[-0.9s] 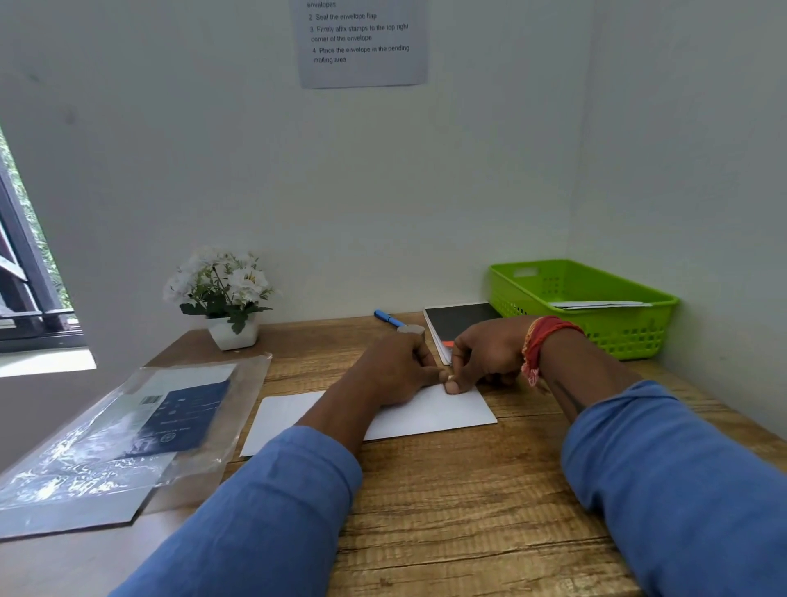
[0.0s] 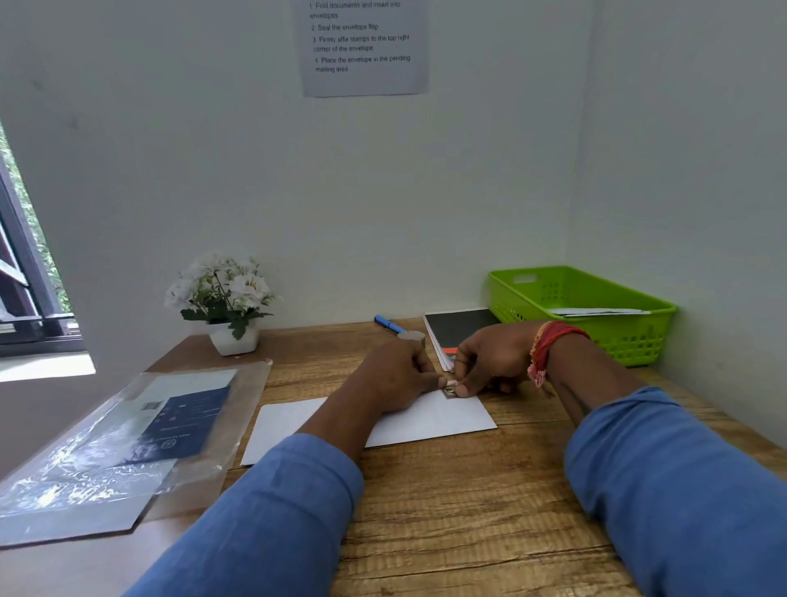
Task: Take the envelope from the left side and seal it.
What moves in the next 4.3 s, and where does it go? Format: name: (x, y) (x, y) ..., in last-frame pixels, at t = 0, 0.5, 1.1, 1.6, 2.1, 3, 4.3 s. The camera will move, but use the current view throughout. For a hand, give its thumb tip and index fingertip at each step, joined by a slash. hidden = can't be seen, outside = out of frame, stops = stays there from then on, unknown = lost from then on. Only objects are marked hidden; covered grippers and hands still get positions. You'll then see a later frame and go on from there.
white envelope with stamp: (373, 420) (373, 420) (373, 420) (373, 420) (373, 420) (376, 429) (386, 333)
left hand: (442, 376)/(431, 376) (441, 375)/(432, 377) (444, 375)/(430, 379) (441, 375)/(428, 377) (436, 381)/(419, 375) (440, 381)/(432, 381) (321, 325)/(322, 332)
right hand: (460, 395)/(462, 382) (450, 383)/(461, 380) (446, 371)/(464, 377) (454, 372)/(465, 379) (452, 379)/(458, 379) (442, 389)/(442, 367) (471, 305)/(493, 277)

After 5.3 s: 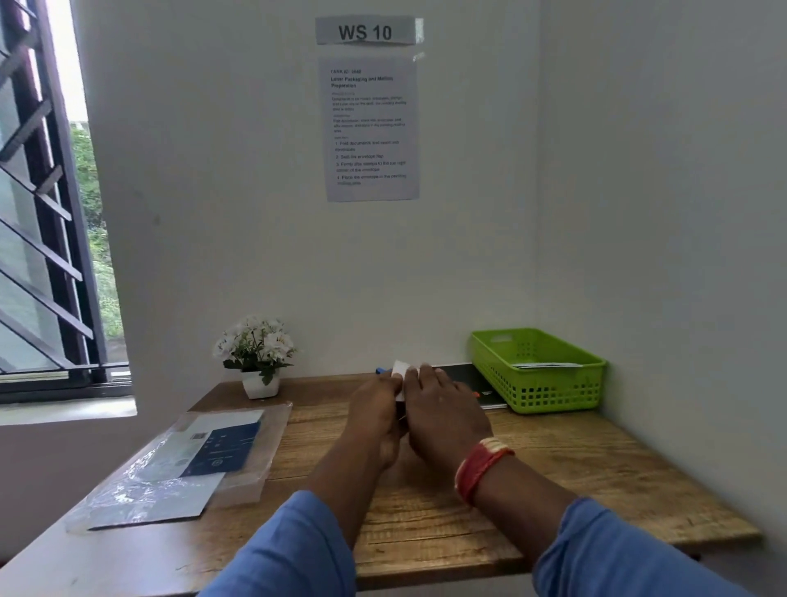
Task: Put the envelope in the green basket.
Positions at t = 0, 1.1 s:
white envelope with stamp: (401, 375) (532, 350)
left hand: (403, 378)/(413, 375) (489, 371)/(488, 371)
right hand: (417, 402)/(412, 361) (558, 353)/(535, 345)

